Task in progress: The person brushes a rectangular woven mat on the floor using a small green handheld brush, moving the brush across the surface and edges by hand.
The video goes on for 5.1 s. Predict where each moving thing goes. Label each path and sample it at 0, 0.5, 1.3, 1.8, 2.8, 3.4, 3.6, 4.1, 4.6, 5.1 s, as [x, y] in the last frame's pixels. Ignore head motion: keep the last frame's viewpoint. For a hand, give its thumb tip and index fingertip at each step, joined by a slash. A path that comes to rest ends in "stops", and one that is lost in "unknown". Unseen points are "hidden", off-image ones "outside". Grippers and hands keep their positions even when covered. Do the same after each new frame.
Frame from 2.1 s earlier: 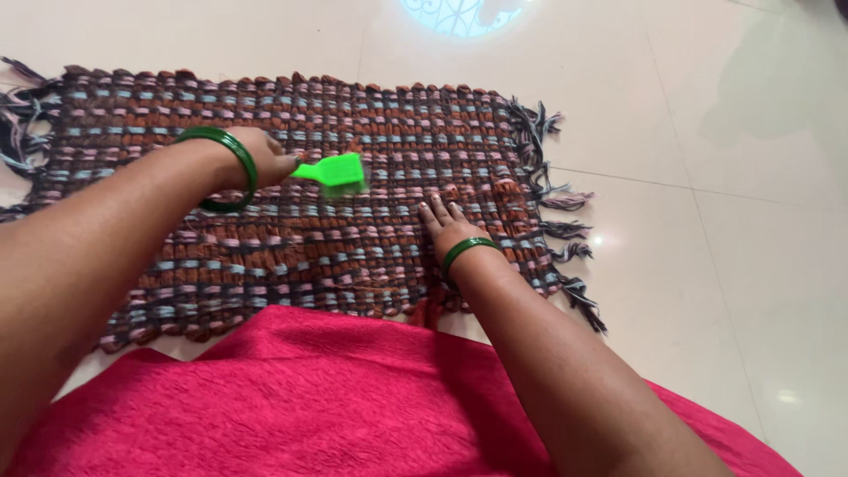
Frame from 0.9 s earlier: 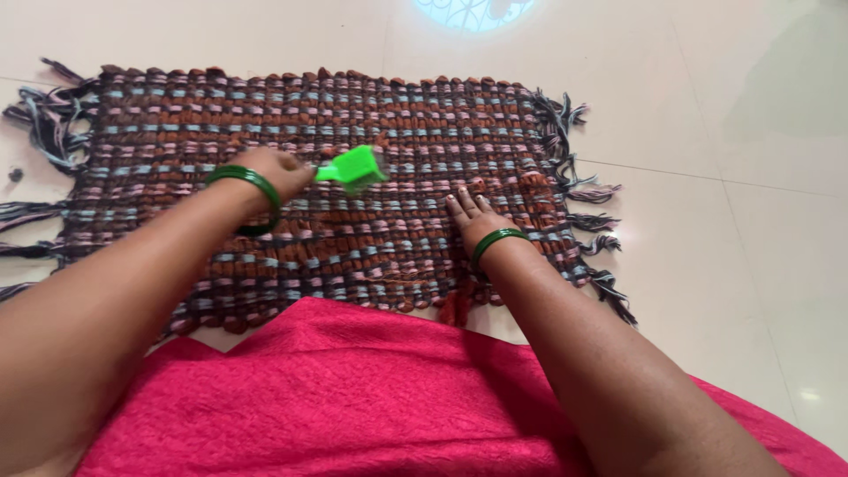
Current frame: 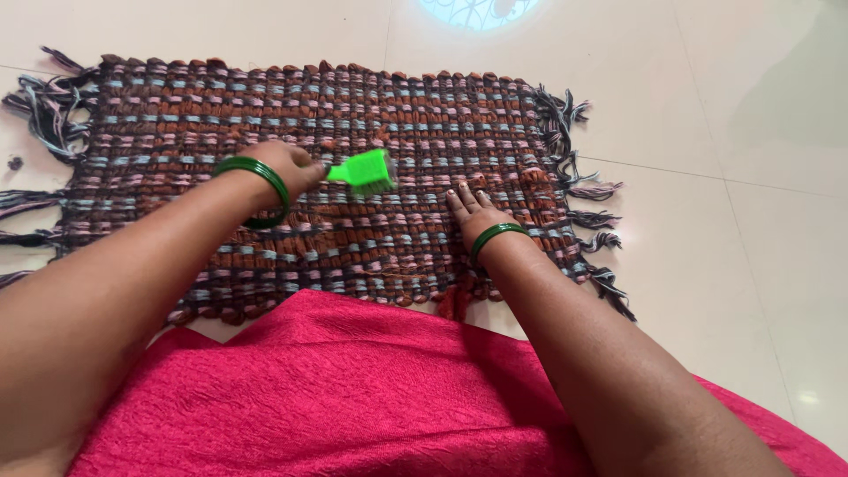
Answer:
small green hand brush: [358, 170] [295, 159] [271, 175] [311, 185] [271, 181] [295, 186] [239, 180] [305, 187] [248, 169] [268, 196]
left hand: [321, 166]/[307, 170] [256, 165]/[240, 164] [235, 178]/[217, 175] [285, 183]/[264, 188] [242, 182]/[221, 177] [263, 187]/[243, 199] [205, 185]/[190, 195] [276, 184]/[257, 182] [206, 172]/[189, 168] [239, 196]/[213, 188]
right hand: [469, 223]/[448, 192] [482, 240]/[452, 192] [466, 263]/[437, 197] [379, 268]/[383, 185] [382, 265]/[388, 184] [380, 266]/[389, 186] [380, 266]/[387, 184] [380, 260]/[387, 180] [380, 264]/[387, 184] [382, 268]/[389, 186]

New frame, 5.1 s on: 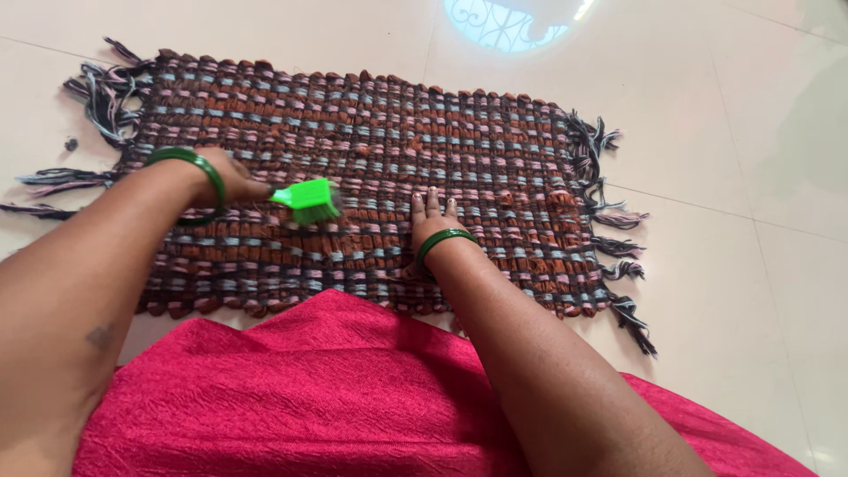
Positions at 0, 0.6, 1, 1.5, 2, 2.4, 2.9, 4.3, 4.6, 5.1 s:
small green hand brush: [301, 196] [325, 192] [269, 186] [304, 187] [297, 159] [288, 188] [276, 169] [211, 178] [260, 170] [218, 179]
left hand: [274, 195]/[250, 184] [299, 188]/[277, 190] [237, 187]/[216, 176] [278, 187]/[252, 180] [266, 162]/[237, 150] [260, 183]/[235, 178] [241, 168]/[219, 173] [183, 175]/[132, 175] [228, 169]/[187, 159] [188, 183]/[159, 167]
right hand: [404, 276]/[417, 196] [402, 278]/[416, 194] [402, 280]/[416, 195] [403, 276]/[416, 194] [356, 244]/[375, 174] [328, 254]/[354, 188] [356, 254]/[372, 188] [359, 225]/[326, 178] [352, 217]/[326, 178] [358, 220]/[326, 177]

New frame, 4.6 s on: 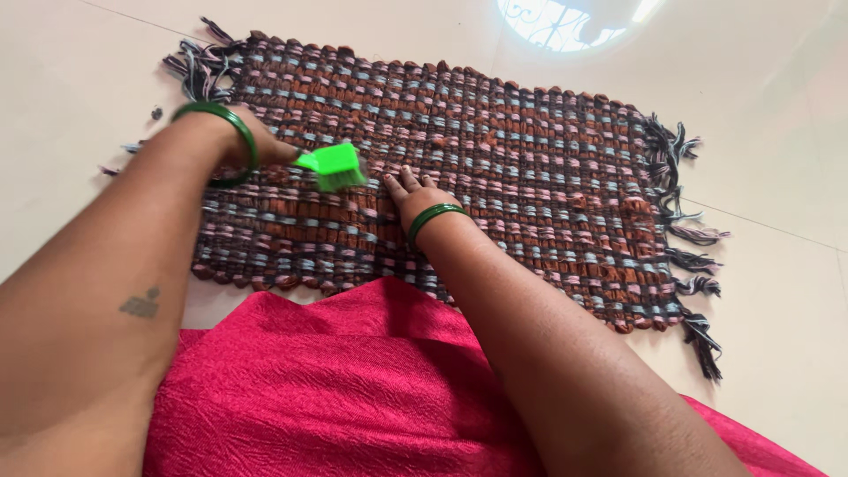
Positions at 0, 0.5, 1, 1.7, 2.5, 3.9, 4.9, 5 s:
small green hand brush: [326, 160] [282, 166] [323, 162] [308, 151] [287, 142] [151, 127] [147, 162] [164, 139]
left hand: [298, 158]/[258, 145] [256, 169]/[229, 151] [294, 164]/[272, 162] [278, 147]/[250, 131] [256, 142]/[230, 126] [113, 126]/[69, 129] [122, 161]/[81, 164] [124, 139]/[85, 138]
right hand: [408, 214]/[386, 172] [414, 218]/[386, 171] [409, 214]/[384, 171] [413, 219]/[386, 173] [412, 218]/[383, 171] [418, 216]/[392, 176] [423, 221]/[391, 172] [423, 222]/[391, 172]

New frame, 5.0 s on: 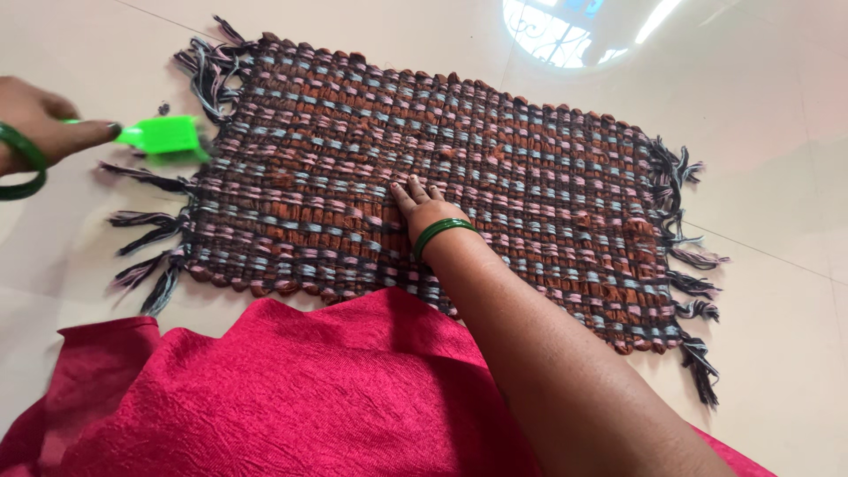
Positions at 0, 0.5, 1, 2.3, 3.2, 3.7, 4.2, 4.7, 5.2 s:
small green hand brush: [155, 135] [203, 177] [76, 115] [235, 178] [146, 168] [170, 217] [168, 187] [168, 221] [120, 186]
left hand: [113, 133]/[69, 129] [169, 182]/[133, 165] [135, 164]/[98, 163] [192, 180]/[163, 165] [92, 167]/[41, 169] [127, 225]/[92, 215] [113, 190]/[77, 189] [125, 224]/[101, 226] [53, 181]/[31, 196]
right hand: [423, 236]/[392, 184] [420, 232]/[393, 181] [425, 236]/[398, 185] [368, 273]/[334, 199] stops

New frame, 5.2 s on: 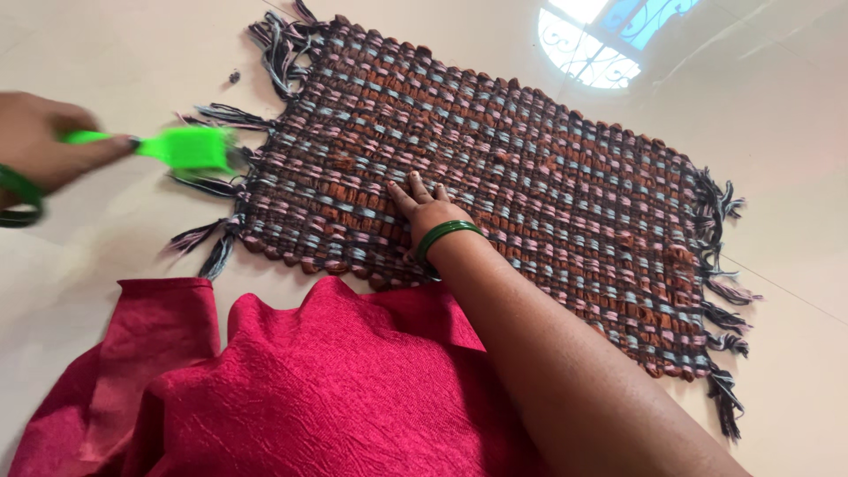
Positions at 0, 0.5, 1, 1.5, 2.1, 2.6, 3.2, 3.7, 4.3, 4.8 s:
small green hand brush: [179, 147] [197, 189] [235, 194] [164, 221] [247, 207] [121, 213] [247, 226] [109, 175] [191, 216] [217, 183]
left hand: [121, 134]/[94, 146] [153, 194]/[124, 187] [183, 198]/[157, 194] [132, 232]/[110, 236] [200, 213]/[170, 213] [86, 223]/[65, 225] [203, 235]/[180, 228] [71, 188]/[56, 201] [144, 220]/[112, 220] [163, 179]/[130, 185]

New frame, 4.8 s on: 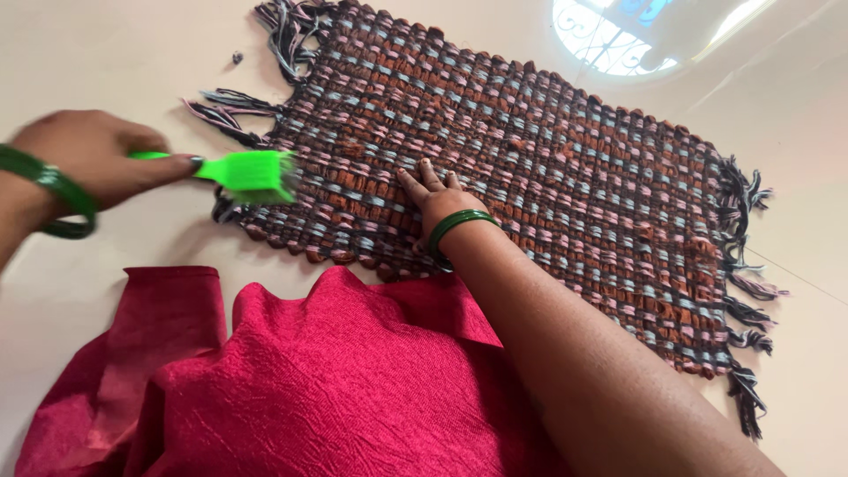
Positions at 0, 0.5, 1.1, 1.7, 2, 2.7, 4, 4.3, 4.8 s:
small green hand brush: [237, 171] [225, 187] [275, 147] [145, 156] [122, 86] [204, 128] [174, 104] [287, 91] [270, 117]
left hand: [185, 166]/[152, 171] [183, 190]/[154, 196] [226, 148]/[204, 141] [121, 154]/[88, 162] [106, 110]/[76, 112] [164, 128]/[129, 115] [139, 96]/[89, 87] [241, 86]/[214, 77] [233, 115]/[207, 112]
right hand: [423, 249]/[398, 171] [424, 249]/[399, 170] [420, 250]/[399, 170] [423, 250]/[399, 170] [421, 247]/[398, 171] [422, 253]/[400, 173] [418, 266]/[392, 187] stops

